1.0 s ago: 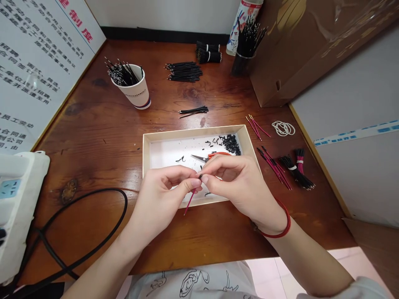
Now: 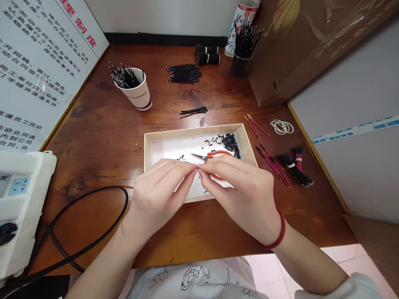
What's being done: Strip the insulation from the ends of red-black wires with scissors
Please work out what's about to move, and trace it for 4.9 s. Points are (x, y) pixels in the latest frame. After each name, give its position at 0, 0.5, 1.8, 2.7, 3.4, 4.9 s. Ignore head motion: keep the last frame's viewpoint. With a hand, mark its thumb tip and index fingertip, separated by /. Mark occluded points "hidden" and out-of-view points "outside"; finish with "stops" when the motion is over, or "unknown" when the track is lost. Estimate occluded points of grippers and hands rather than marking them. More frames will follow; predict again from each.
red wire with black tip: (198, 168) (196, 176) (193, 175) (193, 177) (202, 172) (189, 185)
left hand: (190, 171)/(199, 173) (193, 171)/(201, 177) (190, 168)/(193, 170) (189, 174)/(192, 179) (192, 173)/(196, 176) (197, 186)/(192, 200)
right hand: (204, 169)/(200, 178) (201, 171)/(196, 182) (200, 168)/(194, 175) (197, 171)/(195, 180) (197, 173)/(197, 178) (196, 178)/(198, 188)

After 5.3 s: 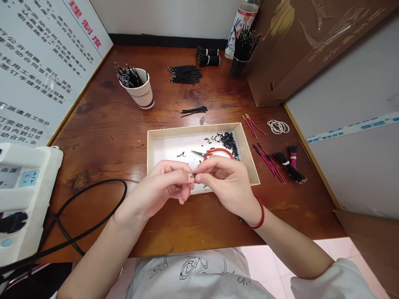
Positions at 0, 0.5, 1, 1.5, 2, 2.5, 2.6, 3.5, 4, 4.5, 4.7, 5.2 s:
red-handled scissors: (211, 154) (211, 154) (211, 158) (212, 174) (205, 179) (206, 181) (206, 180) (208, 180) (207, 181) stops
red wire with black tip: (190, 178) (201, 165) (182, 160) (182, 157) (177, 148) (179, 149) (179, 149) stops
left hand: (196, 179)/(192, 189) (203, 173)/(206, 165) (182, 149)/(189, 145) (180, 151)/(179, 146) (179, 150)/(177, 145) (176, 153)/(178, 146) (177, 153)/(178, 147) (177, 153)/(179, 147) (178, 153)/(179, 147) (179, 153)/(178, 147) (177, 154)/(179, 147) (173, 155)/(179, 148)
right hand: (190, 177)/(194, 177) (194, 170)/(208, 167) (214, 162)/(216, 160) (196, 182)/(205, 177) (186, 192)/(198, 188) (186, 194)/(199, 189) (187, 193)/(199, 188) (191, 189)/(200, 188) (189, 191)/(199, 189) (192, 187)/(200, 188) (190, 188)/(201, 188) (190, 199)/(201, 190)

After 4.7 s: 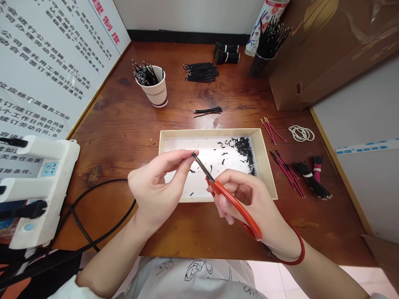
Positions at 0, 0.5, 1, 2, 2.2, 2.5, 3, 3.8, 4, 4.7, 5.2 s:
red-handled scissors: (224, 193) (223, 194) (222, 195) (228, 162) (232, 160) stops
red wire with black tip: (193, 155) (194, 157) (193, 158) (200, 177) (207, 171) (212, 174) (217, 176) (215, 181) (212, 178) (213, 174) (216, 169)
left hand: (191, 159)/(194, 153) (186, 159)/(194, 154) (190, 159)/(194, 155) (201, 167)/(199, 163) (195, 169)/(209, 168) (197, 170)/(214, 174) (207, 171)/(211, 175) (207, 187)/(210, 197) (205, 186)/(208, 196) (207, 178)/(211, 185) (219, 183)/(216, 190)
right hand: (206, 201)/(215, 199) (203, 212)/(216, 201) (205, 203)/(215, 200) (217, 175)/(216, 185) (205, 178)/(207, 178) (204, 182)/(211, 176) (217, 178)/(222, 183) (220, 189)/(223, 197) (222, 185)/(222, 193) (212, 182)/(216, 180) (219, 184)/(222, 189)

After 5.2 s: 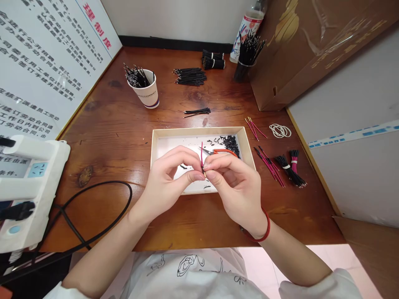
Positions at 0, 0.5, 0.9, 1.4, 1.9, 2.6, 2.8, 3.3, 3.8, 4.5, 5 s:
red wire with black tip: (202, 158) (205, 149) (199, 147) (204, 153) (209, 149) (260, 125) (258, 127) (260, 125) (270, 126) hidden hidden
left hand: (205, 171)/(202, 177) (196, 169)/(201, 176) (194, 169)/(199, 177) (191, 167)/(190, 176) (195, 169)/(196, 168) (193, 165)/(190, 171) (197, 166)/(197, 168) (206, 199)/(206, 195) (205, 184)/(206, 183) (206, 188)/(207, 189) (204, 179)/(204, 182)
right hand: (205, 171)/(206, 174) (208, 168)/(204, 173) (204, 171)/(205, 183) (242, 140)/(244, 144) (194, 171)/(198, 187) (267, 132)/(262, 137) (261, 131)/(259, 133) (265, 127)/(262, 132) (277, 115)/(277, 119) (268, 160)/(270, 165) (270, 156)/(272, 162)

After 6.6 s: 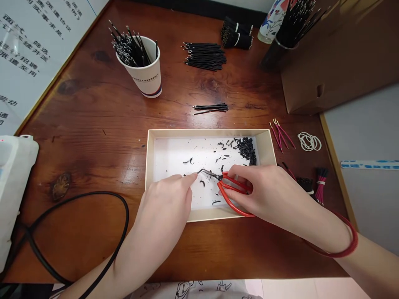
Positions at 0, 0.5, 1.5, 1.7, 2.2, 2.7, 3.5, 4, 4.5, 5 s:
red-handled scissors: (228, 184) (225, 184) (240, 192) (250, 199) (224, 182) (241, 214) stops
red wire with black tip: (199, 172) (198, 173) (199, 179) (199, 183) (201, 212) (199, 215) (202, 256) (220, 209) (217, 219) (224, 212)
left hand: (185, 184)/(195, 183) (185, 184)/(194, 183) (195, 181)/(195, 185) (200, 183)/(202, 187) (214, 193)/(211, 189) (212, 193)/(218, 196) (232, 228)/(215, 231) (208, 205)/(217, 206) (209, 209)/(218, 216) (208, 207)/(219, 214)
right hand: (229, 185)/(245, 191) (227, 186)/(246, 191) (236, 192)/(257, 201) (251, 202)/(260, 205) (222, 178)/(223, 181) (215, 193)/(211, 197) (219, 216)/(224, 226) (230, 208)/(217, 218) (225, 213)/(213, 225) (219, 216)/(218, 226)

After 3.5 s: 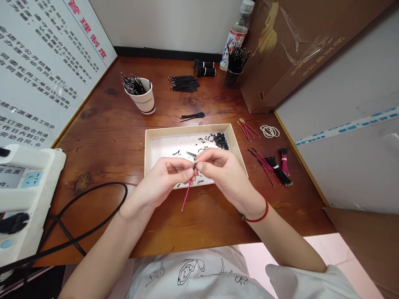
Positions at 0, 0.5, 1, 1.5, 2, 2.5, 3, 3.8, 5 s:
red wire with black tip: (188, 191) (195, 162) (194, 168) (197, 162) (201, 165) (198, 166) (194, 150) (201, 165) (186, 147)
left hand: (204, 172)/(196, 179) (188, 162)/(194, 163) (189, 164)/(195, 167) (189, 164)/(194, 164) (194, 166)/(196, 166) (193, 166)/(196, 166) (191, 164)/(194, 163) (198, 168)/(203, 174) (202, 161)/(195, 166)
right hand: (196, 167)/(197, 169) (200, 160)/(194, 167) (198, 164)/(191, 170) (195, 165)/(192, 166) (201, 164)/(196, 169) (200, 163)/(197, 170) (196, 164)/(194, 165) (201, 168)/(203, 170) (196, 166)/(193, 175)

